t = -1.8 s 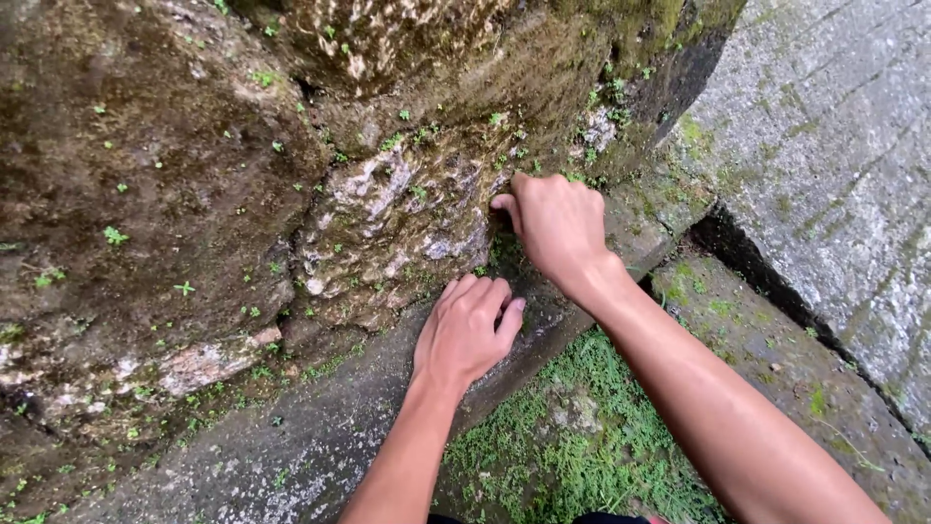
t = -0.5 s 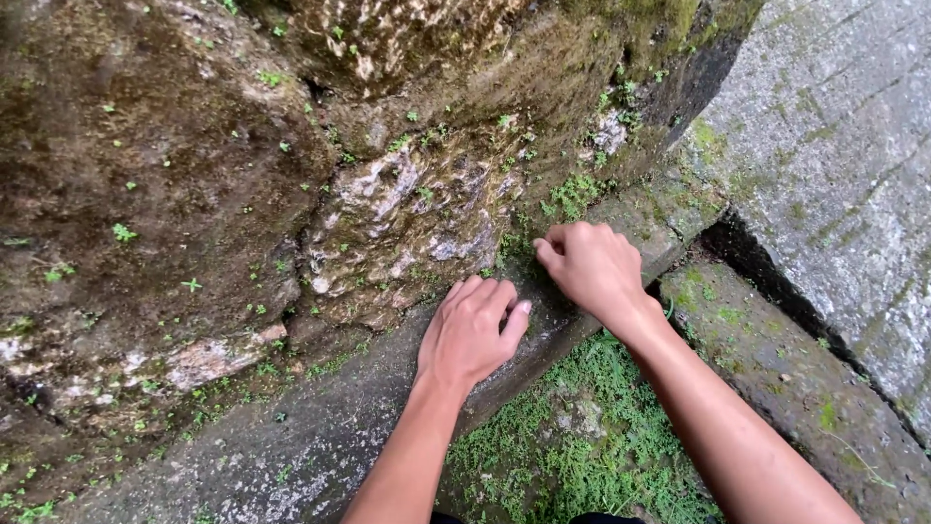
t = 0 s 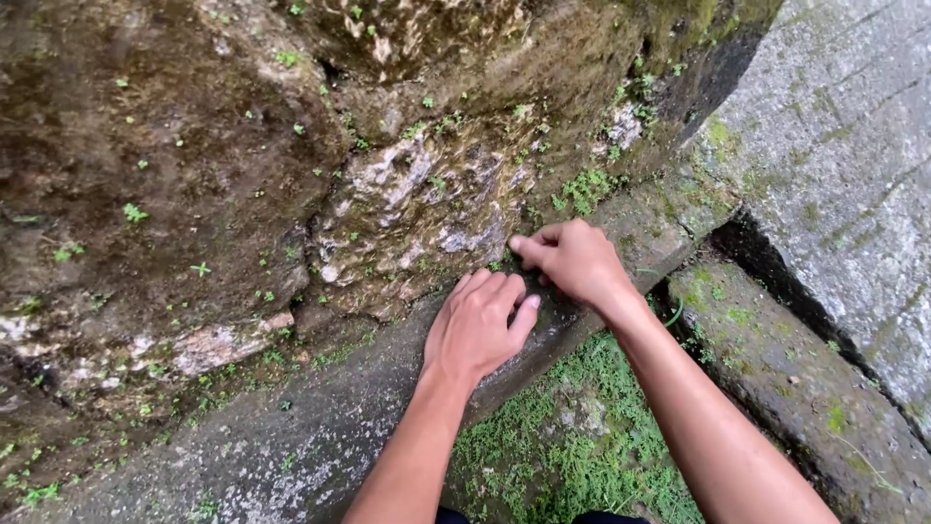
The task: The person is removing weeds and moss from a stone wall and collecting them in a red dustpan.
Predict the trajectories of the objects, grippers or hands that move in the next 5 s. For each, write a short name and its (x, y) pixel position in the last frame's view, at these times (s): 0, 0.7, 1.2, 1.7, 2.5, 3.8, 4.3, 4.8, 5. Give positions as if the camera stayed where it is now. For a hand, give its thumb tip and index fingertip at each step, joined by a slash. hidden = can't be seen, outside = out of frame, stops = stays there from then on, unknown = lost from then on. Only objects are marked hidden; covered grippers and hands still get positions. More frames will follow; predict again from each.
left hand: (532, 298)/(513, 297) (534, 311)/(513, 319) (533, 309)/(513, 317) (536, 310)/(512, 319) (530, 311)/(512, 318) (535, 312)/(508, 320) stops
right hand: (519, 245)/(529, 246) (503, 257)/(506, 267) (488, 267)/(511, 283) (485, 272)/(509, 278) (516, 262)/(529, 262) (562, 294)/(552, 303) (544, 245)/(551, 242) (546, 246)/(556, 243) (630, 292)/(653, 290)

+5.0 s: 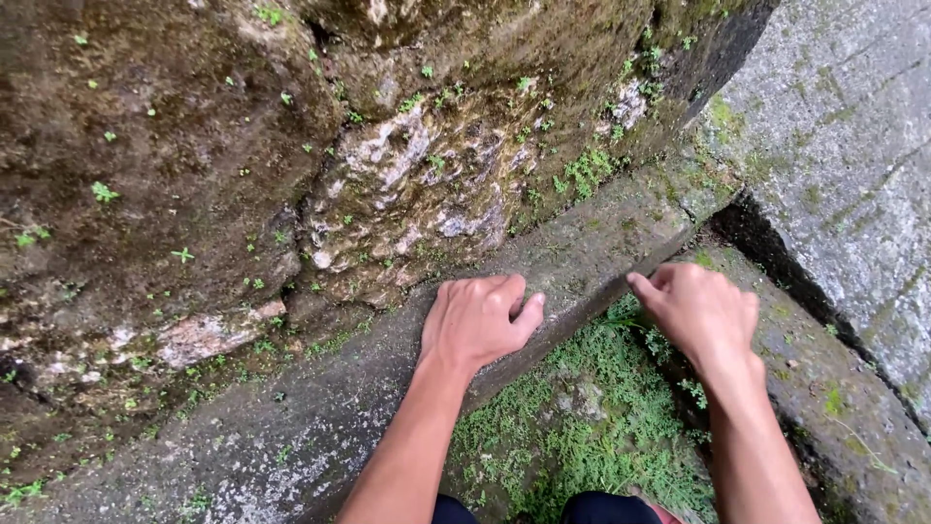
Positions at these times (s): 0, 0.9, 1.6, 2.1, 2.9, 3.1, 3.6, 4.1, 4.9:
right hand: (629, 275)/(652, 273) (606, 209)/(624, 209) (602, 157)/(622, 167) (596, 152)/(619, 156) (616, 176)/(629, 183) (584, 154)/(608, 154) (580, 184)/(608, 172) (578, 174)/(607, 165) (592, 173)/(597, 173)

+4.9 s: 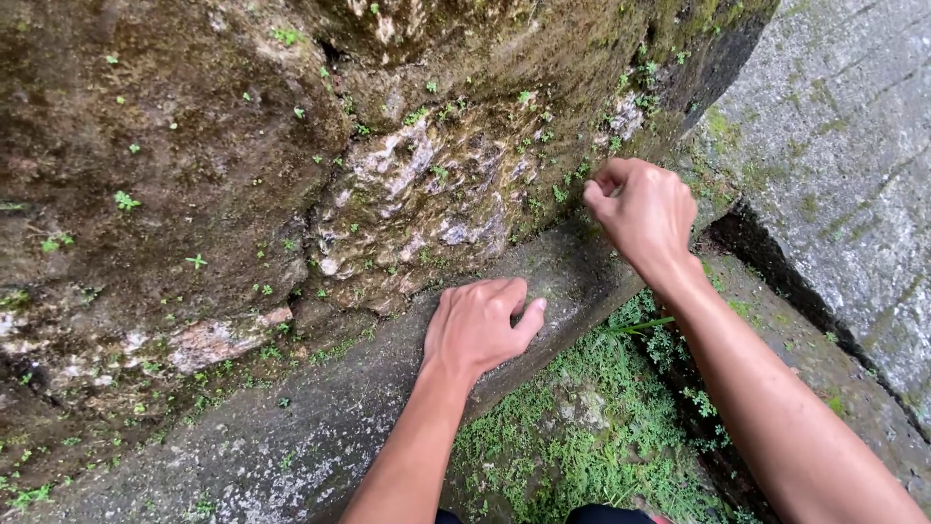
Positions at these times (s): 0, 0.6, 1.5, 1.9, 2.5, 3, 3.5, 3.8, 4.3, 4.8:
right hand: (595, 188)/(599, 188) (598, 209)/(605, 212) (573, 186)/(595, 187) (557, 188)/(586, 194) (556, 190)/(569, 192) (567, 197)/(580, 200) (564, 197)/(573, 198) (520, 212)/(553, 223) (593, 190)/(611, 190) (640, 157)/(641, 169)

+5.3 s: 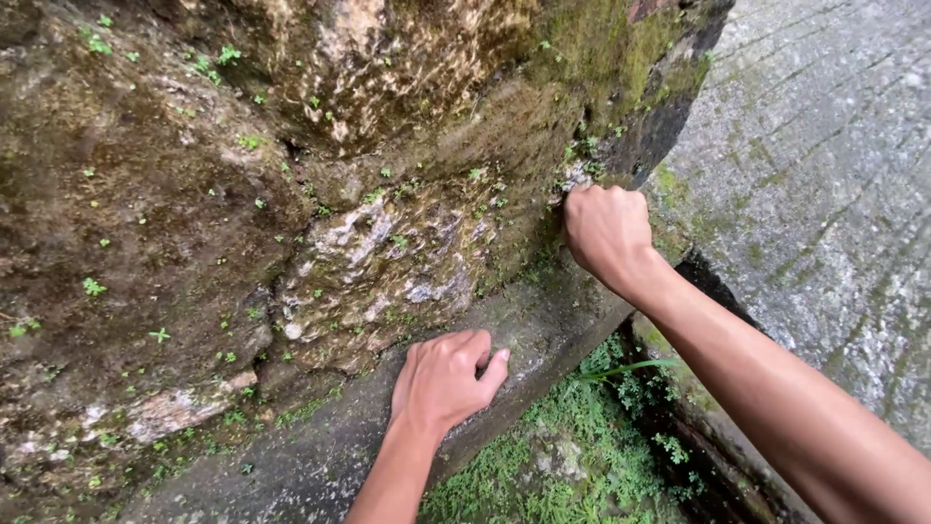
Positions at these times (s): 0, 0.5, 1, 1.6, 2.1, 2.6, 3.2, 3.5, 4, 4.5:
left hand: (500, 351)/(474, 364) (501, 350)/(476, 366) (501, 349)/(480, 364) (502, 352)/(479, 366) (502, 353)/(481, 366) (503, 351)/(479, 360) (502, 352)/(482, 358) (485, 340)/(479, 355) (549, 358)/(520, 311) (585, 357)/(587, 340)
right hand: (579, 208)/(596, 218) (558, 252)/(578, 246) (570, 259)/(572, 256) (540, 265)/(560, 260) (549, 266)/(572, 261) (566, 290)/(551, 280) (543, 281)/(546, 262) (580, 329)/(561, 353) (621, 363)/(600, 347) (654, 389)/(657, 354)

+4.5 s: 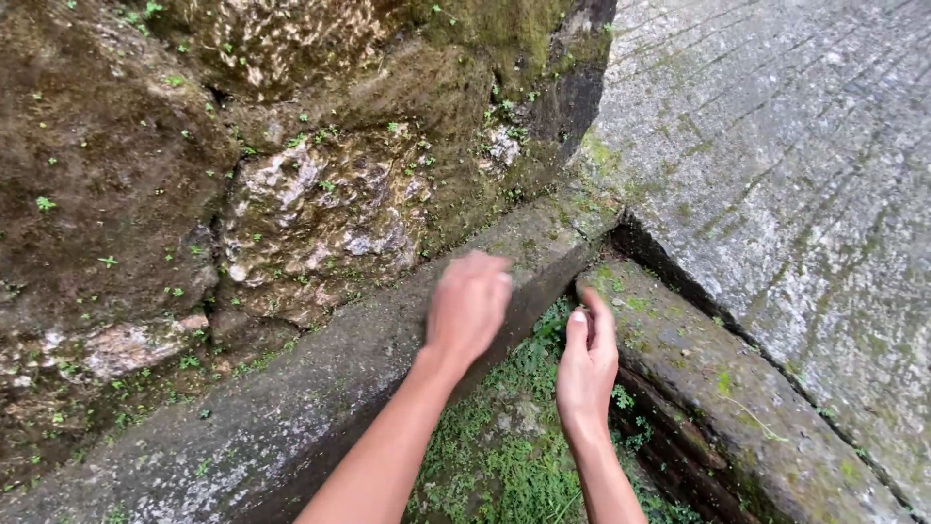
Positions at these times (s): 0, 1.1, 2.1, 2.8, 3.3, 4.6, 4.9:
long green grass blade: (579, 296) (579, 296) (557, 297) hidden hidden hidden hidden
left hand: (524, 293)/(529, 283) (602, 374)/(600, 339) (528, 363)/(536, 356) (525, 425)/(526, 413) (515, 413)/(513, 410) (528, 421)/(529, 405) (505, 427)/(524, 414)
right hand: (581, 312)/(587, 287) (646, 340)/(599, 328) (579, 379)/(574, 369) (539, 349)/(540, 349) (538, 357)/(552, 365) (594, 415)/(578, 411) (543, 383)/(548, 355)

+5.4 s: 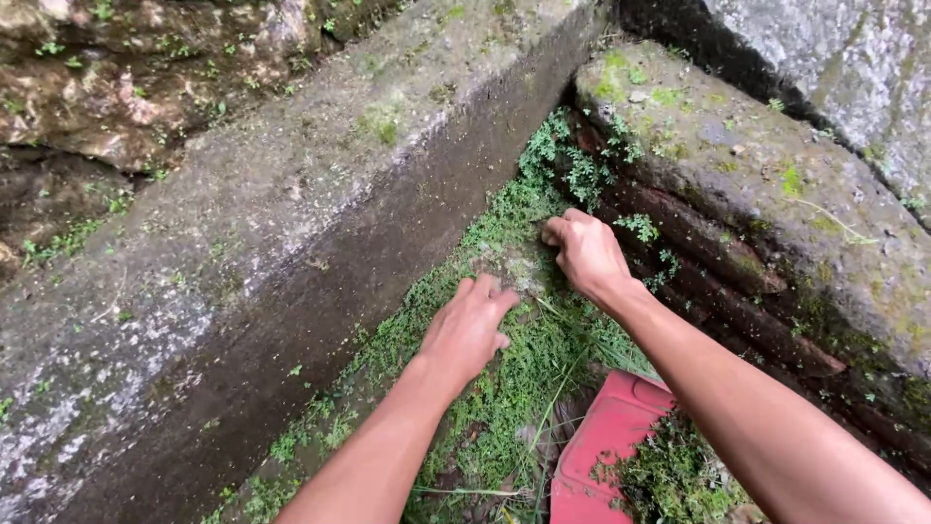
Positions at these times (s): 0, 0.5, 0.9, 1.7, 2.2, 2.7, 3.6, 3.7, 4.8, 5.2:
red dustpan: (640, 463) (640, 463) (640, 463) (705, 509) outside outside outside stops
left hand: (500, 341)/(515, 301) (486, 311)/(497, 319) (475, 314)/(490, 313) (594, 418)/(584, 391) (629, 425)/(633, 415) (696, 454)/(695, 443) (504, 341)/(515, 318) (501, 345)/(511, 321) (470, 330)/(499, 316) (491, 318)/(499, 304)
right hand: (570, 246)/(554, 232) (558, 253)/(561, 231) (581, 285)/(562, 278) (736, 411)/(737, 398) (856, 474)/(821, 436) (908, 518)/(887, 472) (543, 349)/(579, 323) (582, 328)/(581, 314) (559, 279)/(569, 265) (556, 338)/(562, 333)

